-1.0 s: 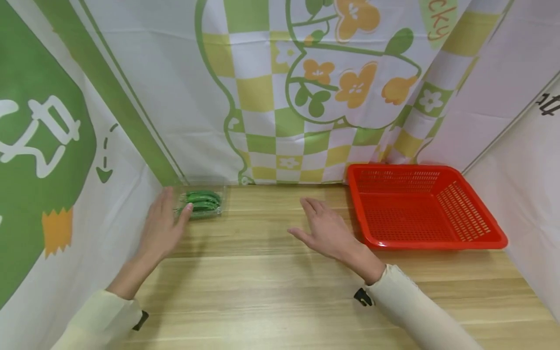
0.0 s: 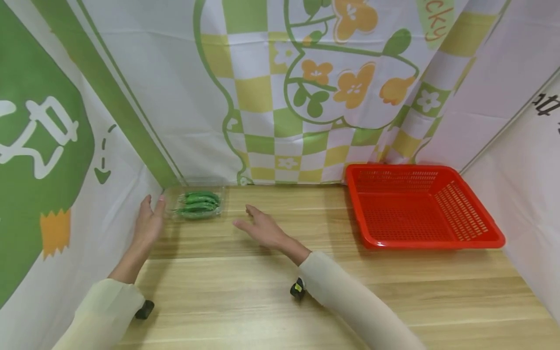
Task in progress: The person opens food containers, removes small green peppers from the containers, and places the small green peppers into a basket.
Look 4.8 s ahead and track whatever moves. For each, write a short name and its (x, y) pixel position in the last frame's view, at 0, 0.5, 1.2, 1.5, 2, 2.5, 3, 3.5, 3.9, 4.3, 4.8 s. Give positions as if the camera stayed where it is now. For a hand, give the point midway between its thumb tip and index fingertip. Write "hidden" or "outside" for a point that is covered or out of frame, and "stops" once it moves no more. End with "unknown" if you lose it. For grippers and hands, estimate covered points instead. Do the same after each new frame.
clear plastic clamshell container of green peppers: (196, 202) (196, 202) (195, 201) (195, 202) (197, 203) (206, 207) (221, 206) (240, 210) (253, 217) (263, 225) (274, 234)
left hand: (150, 195) (150, 195) (157, 191) (158, 194) (159, 197) (168, 200) (182, 201) (202, 208) (214, 214) (225, 222) (236, 230)
right hand: (235, 210) (219, 203) (212, 201) (213, 201) (215, 202) (225, 206) (240, 207) (259, 213) (274, 220) (285, 230) (296, 238)

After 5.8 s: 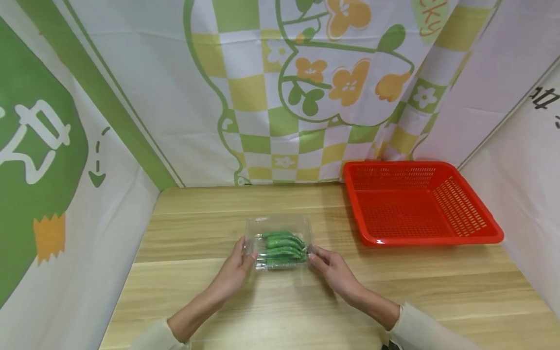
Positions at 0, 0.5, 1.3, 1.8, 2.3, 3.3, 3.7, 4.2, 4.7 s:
left hand: (242, 242) (243, 243) (242, 235) (262, 242) (283, 249) (301, 261) stops
right hand: (301, 249) (301, 250) (307, 248) (308, 257) (303, 265) stops

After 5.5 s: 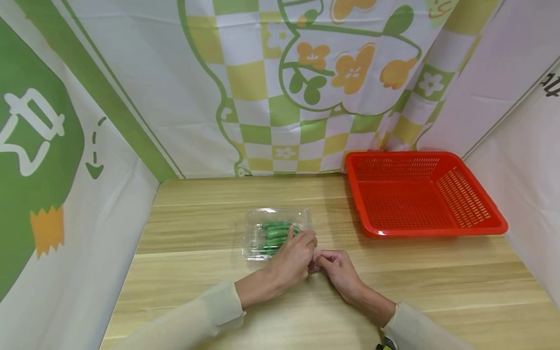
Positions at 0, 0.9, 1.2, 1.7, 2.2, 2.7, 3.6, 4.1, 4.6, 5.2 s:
left hand: (301, 252) (298, 251) (299, 253) (300, 251) (298, 249) (296, 240) (281, 241) (269, 240) (257, 238) (246, 230)
right hand: (302, 257) (302, 257) (302, 256) (301, 254) (302, 254) (308, 249) (305, 241) (299, 241) (301, 241) (272, 247)

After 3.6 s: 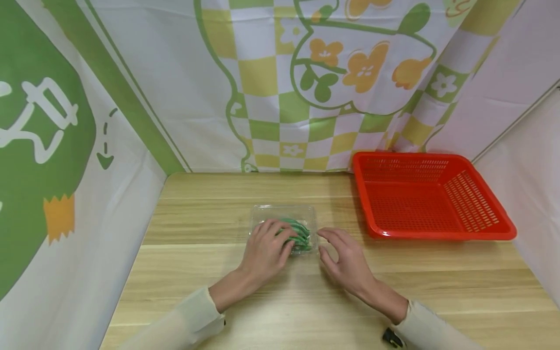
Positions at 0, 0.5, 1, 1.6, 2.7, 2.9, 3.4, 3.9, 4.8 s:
left hand: (286, 238) (274, 236) (262, 234) (251, 226) (247, 232) (247, 234) (245, 239) (243, 241) (242, 250)
right hand: (310, 239) (305, 239) (306, 238) (277, 244) (261, 248) (260, 249) stops

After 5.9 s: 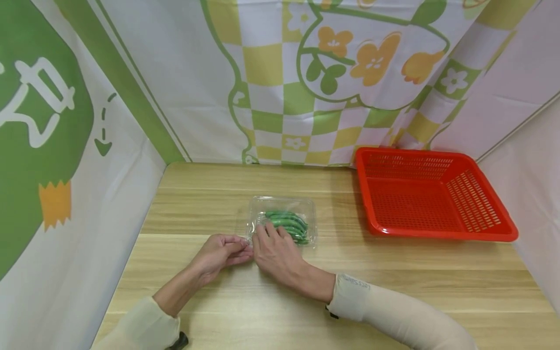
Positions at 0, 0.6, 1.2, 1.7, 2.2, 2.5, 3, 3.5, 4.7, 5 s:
right hand: (254, 240) (253, 241) (251, 239) (253, 238) (254, 238) (254, 235) (252, 228) (256, 221) (289, 183) (294, 177)

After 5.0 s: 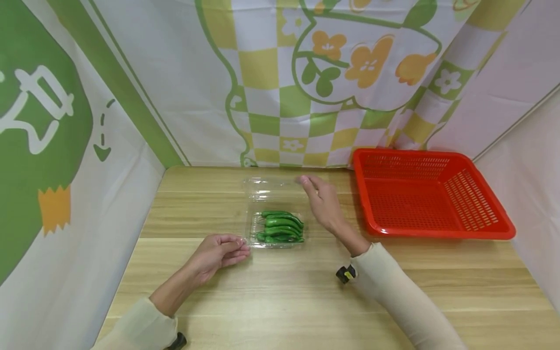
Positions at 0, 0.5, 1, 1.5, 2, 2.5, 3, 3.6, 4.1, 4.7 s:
left hand: (237, 241) (237, 241) (239, 243) (241, 245) (242, 246) (243, 246) (240, 245) (233, 221) (237, 210) (246, 210)
right hand: (291, 179) (300, 169) (301, 170) (299, 178) (303, 183) (303, 187) (304, 187) (299, 186) (289, 189) (279, 210)

